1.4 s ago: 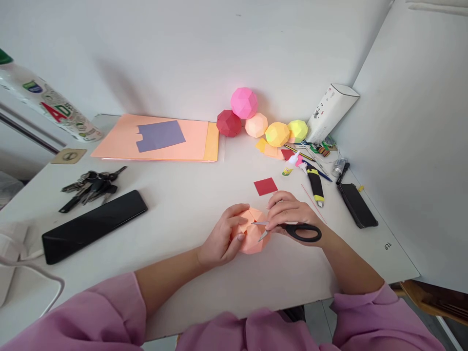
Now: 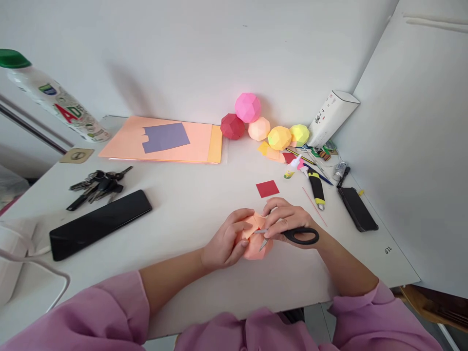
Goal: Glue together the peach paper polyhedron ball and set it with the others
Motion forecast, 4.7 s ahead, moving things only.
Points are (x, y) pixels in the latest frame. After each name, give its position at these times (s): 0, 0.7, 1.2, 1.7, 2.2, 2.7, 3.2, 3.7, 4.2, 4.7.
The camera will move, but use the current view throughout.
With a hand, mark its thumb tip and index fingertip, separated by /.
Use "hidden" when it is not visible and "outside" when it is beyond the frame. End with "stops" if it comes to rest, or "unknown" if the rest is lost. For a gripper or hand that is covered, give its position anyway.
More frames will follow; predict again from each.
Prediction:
black-handled scissors: (284, 233) (277, 244) (283, 242) (285, 240) (285, 240) (306, 224) (296, 219) stops
left hand: (245, 241)/(254, 228) (246, 241)/(254, 228) (245, 239)/(253, 226) (246, 238)/(254, 227) (247, 241)/(255, 230) (248, 243)/(257, 233) (250, 246)/(260, 224) (252, 246)/(263, 223) (253, 249)/(269, 232) (255, 252)/(271, 234)
right hand: (269, 239)/(265, 241) (269, 244)/(257, 248) (269, 242)/(264, 247) (271, 240)/(266, 243) (272, 240)/(266, 243) (300, 222)/(289, 224) (274, 240)/(268, 213) (268, 237)/(260, 212) (269, 239)/(259, 215) (268, 240)/(256, 216)

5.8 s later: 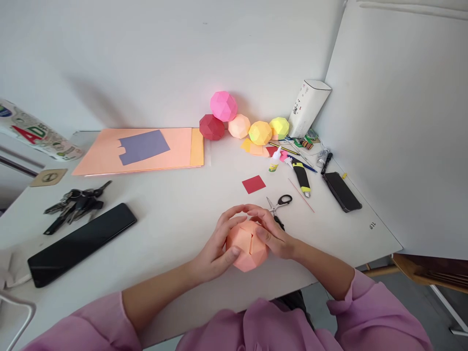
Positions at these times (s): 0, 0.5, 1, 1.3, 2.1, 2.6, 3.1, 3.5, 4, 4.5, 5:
peach paper polyhedron ball: (247, 246) (248, 247) (239, 232) (241, 233) (242, 234) (242, 234) (241, 234) (241, 234) (239, 234) stops
left hand: (240, 246)/(248, 217) (249, 277)/(253, 217) (256, 259)/(239, 217) (258, 259)/(241, 217) (257, 254)/(248, 222) (256, 254)/(250, 225) (255, 254)/(249, 225) (251, 253)/(249, 226) (239, 243)/(243, 224) (234, 238)/(245, 225) (236, 238)/(245, 226)
right hand: (258, 228)/(248, 215) (258, 229)/(255, 226) (254, 240)/(255, 238) (253, 238)/(254, 238) (255, 235)/(258, 238) (255, 235)/(259, 238) (254, 234)/(259, 234) (255, 234)/(254, 234) (257, 230)/(251, 223) (252, 233)/(252, 234) (250, 236)/(251, 238)

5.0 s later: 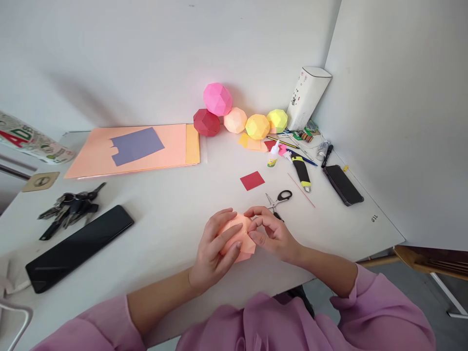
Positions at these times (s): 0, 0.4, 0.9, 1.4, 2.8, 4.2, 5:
peach paper polyhedron ball: (238, 237) (238, 237) (238, 237) (241, 237) (247, 243) (252, 240) (254, 256)
left hand: (235, 238)/(244, 225) (236, 238)/(245, 225) (233, 247)/(242, 226) (233, 241)/(242, 222) (249, 264)/(251, 227) (251, 266)/(242, 217) (257, 277)/(253, 234)
right hand: (250, 235)/(251, 237) (250, 237)/(250, 236) (249, 238)/(251, 235) (253, 231)/(254, 231) (247, 242)/(249, 229) (258, 261)/(250, 212) (272, 257)/(253, 234)

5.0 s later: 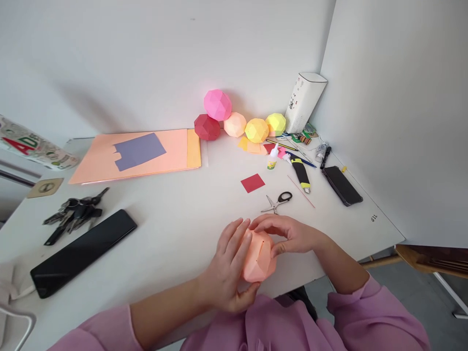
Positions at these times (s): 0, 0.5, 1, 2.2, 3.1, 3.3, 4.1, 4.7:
peach paper polyhedron ball: (256, 256) (250, 247) (244, 239) (256, 262) (243, 229) (242, 232) stops
left hand: (259, 278)/(254, 235) (260, 262)/(250, 232) (262, 264)/(247, 227) (255, 268)/(255, 220) (254, 253)/(244, 209) (254, 252)/(242, 210) (254, 245)/(241, 216) (255, 248)/(242, 216)
right hand: (273, 257)/(254, 235) (267, 239)/(259, 230) (263, 229)/(256, 229) (262, 239)/(255, 239) (254, 237)/(246, 219) (244, 244)/(236, 232) (247, 240)/(241, 242) (256, 243)/(250, 245)

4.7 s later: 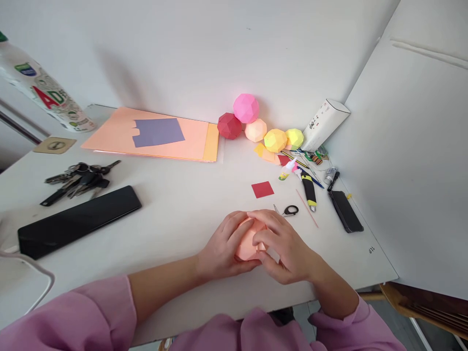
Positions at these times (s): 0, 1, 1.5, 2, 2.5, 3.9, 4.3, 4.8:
left hand: (260, 255)/(258, 221) (251, 270)/(259, 220) (253, 269)/(260, 221) (255, 269)/(261, 220) (255, 269)/(259, 220) (253, 244)/(263, 228) (250, 243)/(261, 222) (254, 252)/(261, 223)
right hand: (265, 250)/(259, 252) (266, 241)/(267, 246) (267, 246)/(268, 247) (266, 242)/(262, 243) (265, 237)/(258, 241) (262, 234)/(249, 238) (257, 232)/(245, 219) (254, 242)/(253, 240)

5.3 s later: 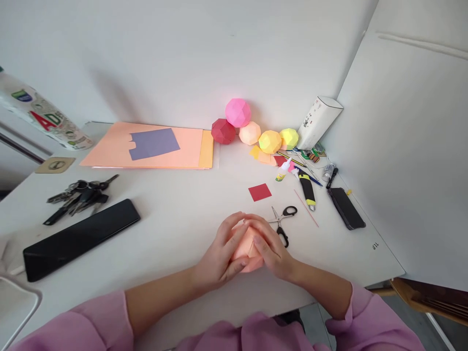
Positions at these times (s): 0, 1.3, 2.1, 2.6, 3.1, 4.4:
left hand: (245, 258)/(251, 223) (242, 254)/(255, 232) (245, 261)/(255, 233) (241, 252)/(253, 231) stops
right hand: (257, 235)/(245, 223) (259, 240)/(248, 227) (254, 247)/(249, 223) (254, 250)/(248, 226) (256, 248)/(247, 225) (256, 248)/(249, 240)

